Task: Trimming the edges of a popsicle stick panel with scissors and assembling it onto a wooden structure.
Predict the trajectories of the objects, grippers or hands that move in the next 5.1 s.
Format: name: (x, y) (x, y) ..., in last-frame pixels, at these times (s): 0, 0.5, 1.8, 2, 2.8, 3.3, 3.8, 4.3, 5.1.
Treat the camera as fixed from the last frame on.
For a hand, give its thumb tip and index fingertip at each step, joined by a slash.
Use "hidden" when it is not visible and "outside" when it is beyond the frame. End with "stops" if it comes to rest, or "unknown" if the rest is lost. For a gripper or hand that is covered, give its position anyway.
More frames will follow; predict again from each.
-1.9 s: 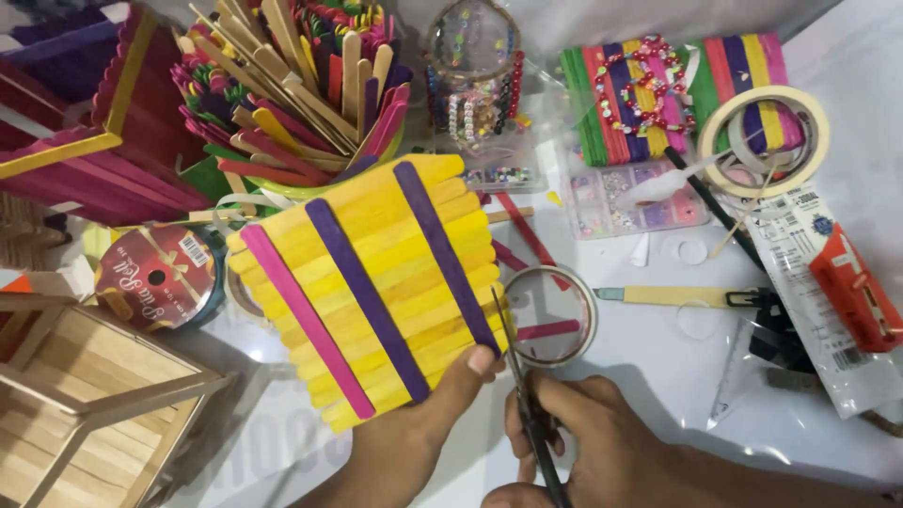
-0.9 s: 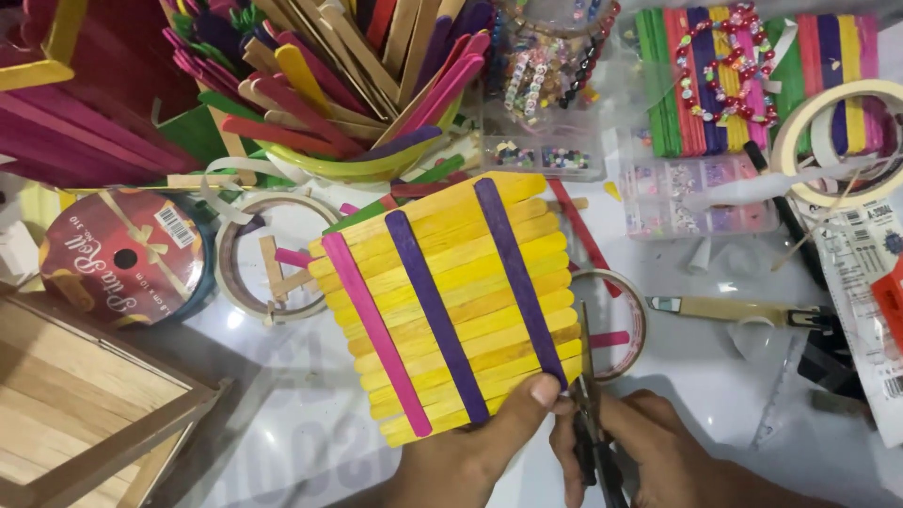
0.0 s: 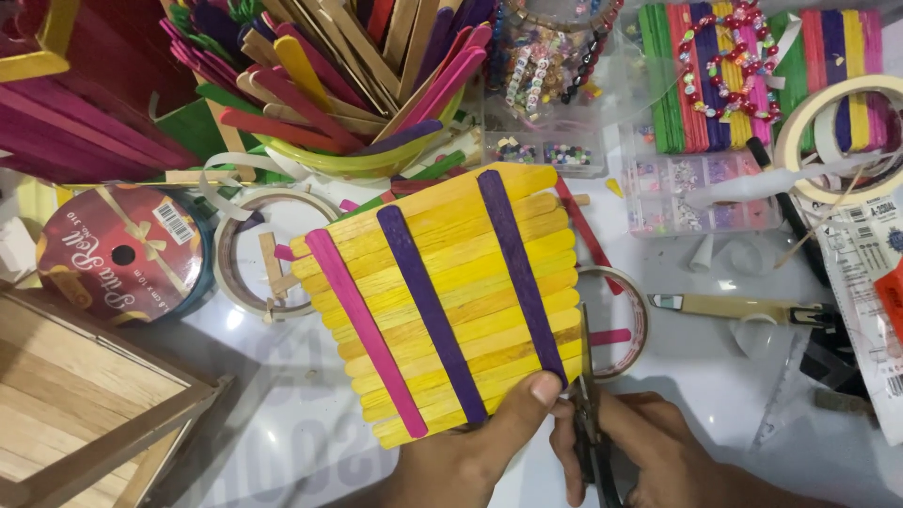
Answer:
yellow popsicle stick panel: (439, 305) (436, 300) (464, 321) (462, 321) (475, 340) (474, 336) (469, 339) (470, 334) (486, 338)
black-handled scissors: (587, 402) (586, 407) (603, 431) (600, 431) (615, 439) (608, 433) (606, 440) (596, 426) (608, 438)
left hand: (544, 375)/(531, 323) (540, 373)/(521, 313) (560, 403)/(544, 344) (559, 402)/(542, 340) (578, 417)/(581, 475) (568, 432)/(566, 344) (551, 392)/(522, 352) (553, 388)/(521, 349) (557, 398)/(541, 371)
right hand: outside/(542, 421) outside/(538, 419) (557, 501)/(553, 440) (559, 497)/(549, 441) outside/(545, 415) (574, 502)/(552, 443) outside/(535, 410) outside/(547, 421) outside/(538, 407)

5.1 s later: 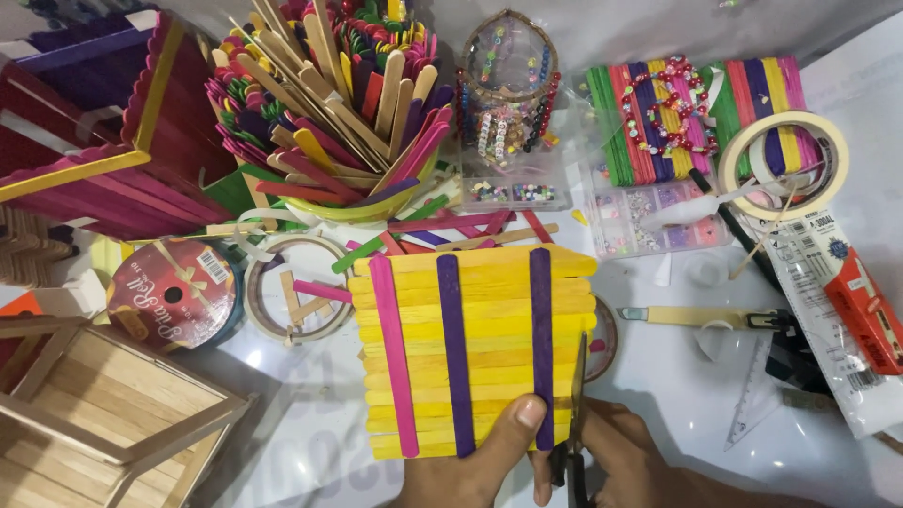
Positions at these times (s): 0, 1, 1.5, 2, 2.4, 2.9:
yellow popsicle stick panel: (470, 351) (482, 362) (481, 362) (486, 369) stops
black-handled scissors: (574, 430) (583, 431) (582, 431) (585, 430) (585, 429) (593, 422)
left hand: (530, 398)/(519, 378) (545, 406)/(544, 437) (544, 403)/(545, 452) (545, 411)/(532, 402) (549, 411)/(542, 415) (556, 410)/(552, 436)
right hand: outside/(520, 411) outside/(528, 413) outside/(537, 406) (544, 497)/(534, 411) (539, 489)/(544, 416) (556, 495)/(546, 413)

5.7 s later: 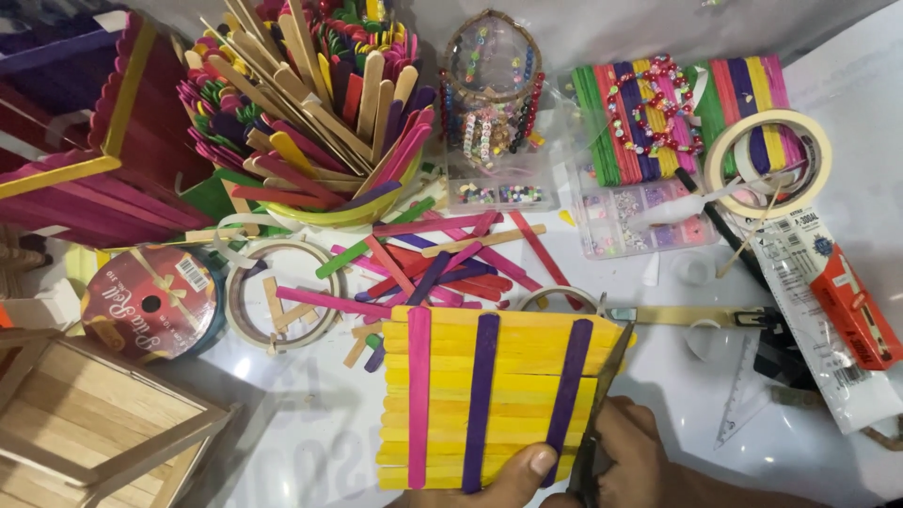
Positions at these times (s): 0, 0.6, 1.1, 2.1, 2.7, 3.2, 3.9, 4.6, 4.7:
yellow popsicle stick panel: (494, 401) (560, 398) (523, 465) (499, 481) (495, 482) (497, 484) (503, 504) (515, 416) (528, 429)
black-handled scissors: (593, 421) (658, 401) (588, 430) (568, 449) (560, 439) (557, 430) (562, 427) (666, 319) (662, 320)
left hand: (446, 478)/(450, 492) outside/(469, 350) (542, 421)/(492, 437) (538, 448)/(529, 459) (539, 452)/(503, 468) (544, 456)/(485, 471) (554, 479)/(547, 483) (471, 391)/(463, 362) (494, 407)/(472, 389)
right hand: (548, 445)/(547, 413) (634, 382)/(599, 386) outside/(569, 414) outside/(518, 429) outside/(522, 444) outside/(510, 428) outside/(532, 454) (600, 386)/(607, 340) (597, 386)/(604, 345)

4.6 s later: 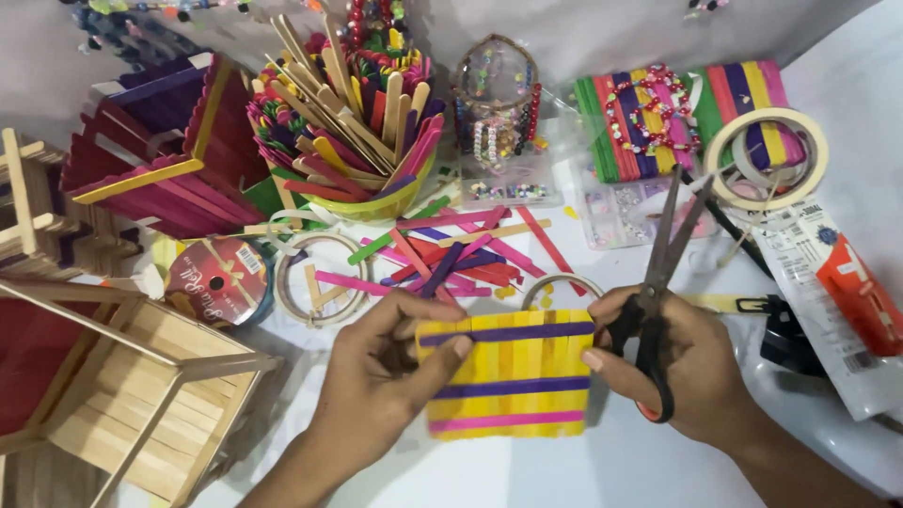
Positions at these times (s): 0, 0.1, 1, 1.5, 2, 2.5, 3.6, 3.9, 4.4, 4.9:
yellow popsicle stick panel: (508, 375) (520, 387) (541, 398) (527, 400) (520, 369) (477, 383) (470, 367) stops
black-handled scissors: (650, 294) (646, 294) (685, 281) (654, 290) (683, 292) (626, 356) (587, 355) (586, 356) stops
left hand: (465, 344)/(459, 320) (486, 361)/(468, 346) (496, 363)/(495, 373) (480, 392)/(489, 356) (463, 390)/(476, 377) (419, 350)/(431, 328) (434, 343)/(437, 318) stops
right hand: (591, 356)/(598, 315) (587, 355)/(595, 319) (617, 344)/(629, 310) (590, 358)/(612, 336) (605, 359)/(629, 335) (601, 446)/(585, 339) (593, 467)/(582, 393) (599, 465)/(577, 387) (602, 465)/(577, 387) (608, 474)/(604, 404)

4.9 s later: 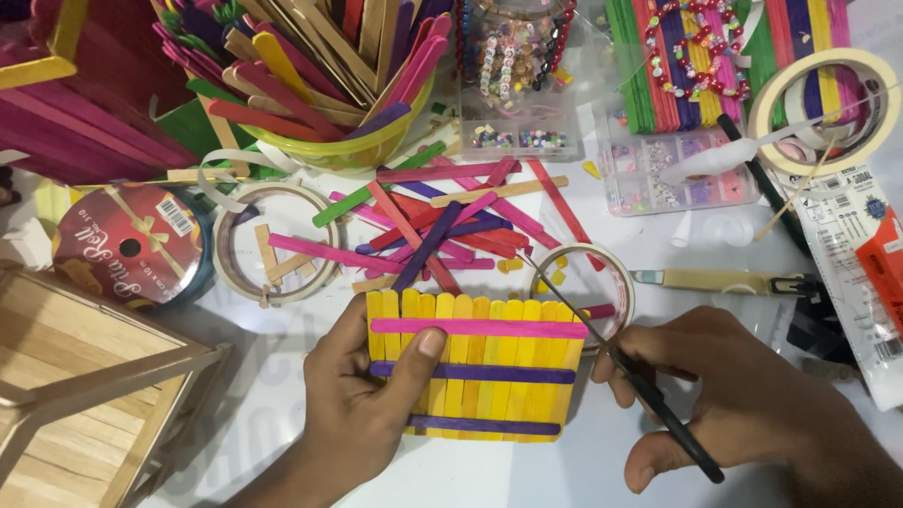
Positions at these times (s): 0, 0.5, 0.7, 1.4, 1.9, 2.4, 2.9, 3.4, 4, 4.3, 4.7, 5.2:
yellow popsicle stick panel: (473, 367) (474, 371) (464, 367) (479, 378) (477, 379) (498, 392) (502, 441) (482, 401) (489, 388) (461, 368) (477, 384) (480, 383)
black-handled scissors: (610, 349) (616, 350) (655, 335) (608, 364) (599, 357) (631, 371) (657, 314) (682, 304) (636, 346) (661, 353) (613, 382) (614, 379)
left hand: (432, 337)/(433, 305) (428, 340)/(429, 303) (423, 336)/(425, 294) (441, 343)/(443, 319) (440, 339)/(439, 313) (435, 347)/(442, 337) (480, 380)/(509, 358) (447, 336)/(451, 316) (462, 344)/(442, 352) (395, 316)/(392, 301) (412, 339)/(408, 322) (422, 338)/(414, 321)
right hand: (635, 485)/(622, 396) (635, 483)/(614, 387) (691, 485)/(626, 368) (639, 505)/(611, 402) (633, 506)/(619, 409) (676, 504)/(636, 417) (594, 427)/(593, 366) (605, 391)/(628, 370) (578, 360)/(594, 343) (620, 455)/(617, 367) outside/(615, 419) (631, 506)/(624, 424)

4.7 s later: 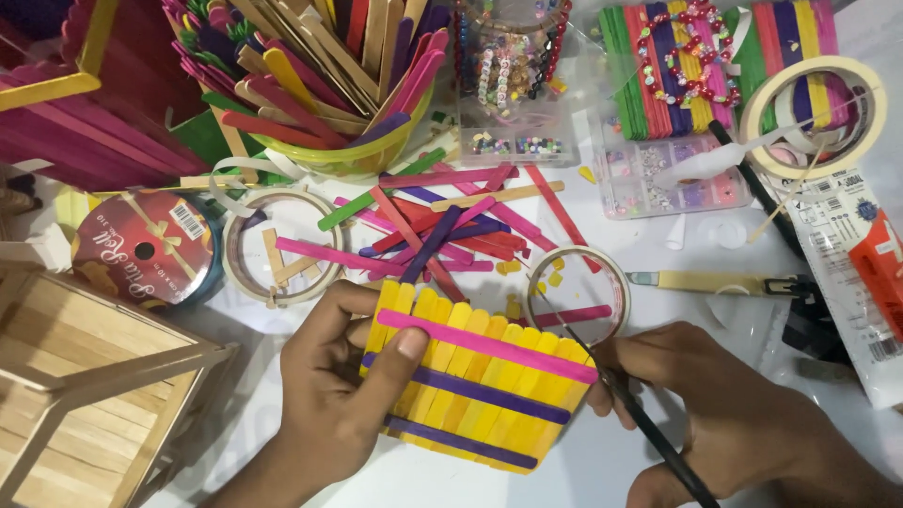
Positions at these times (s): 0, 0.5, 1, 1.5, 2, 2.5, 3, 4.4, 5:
yellow popsicle stick panel: (476, 380) (479, 379) (476, 377) (478, 389) (483, 386) (480, 382) (484, 397) (467, 395) (466, 385)
black-handled scissors: (607, 378) (609, 377) (605, 375) (637, 370) (610, 387) (611, 376) (614, 397) (674, 365) (674, 365)
beige utility knife: (713, 282) (713, 282) (713, 282) (713, 282) (713, 282) (713, 282) (713, 282) (711, 278) (761, 268)
left hand: (414, 336)/(410, 320) (423, 335)/(416, 320) (420, 334)/(413, 322) (408, 343)/(403, 333) (424, 342)/(414, 337) (421, 335)/(409, 334) (428, 344)/(418, 346) (429, 353)/(418, 326) (524, 369)/(507, 320)
right hand: outside/(610, 415) (626, 500)/(620, 421) (642, 506)/(625, 419) (623, 442)/(598, 388) outside/(618, 436) outside/(639, 424) (679, 507)/(625, 450) (736, 303)/(715, 261) (774, 296)/(771, 262)

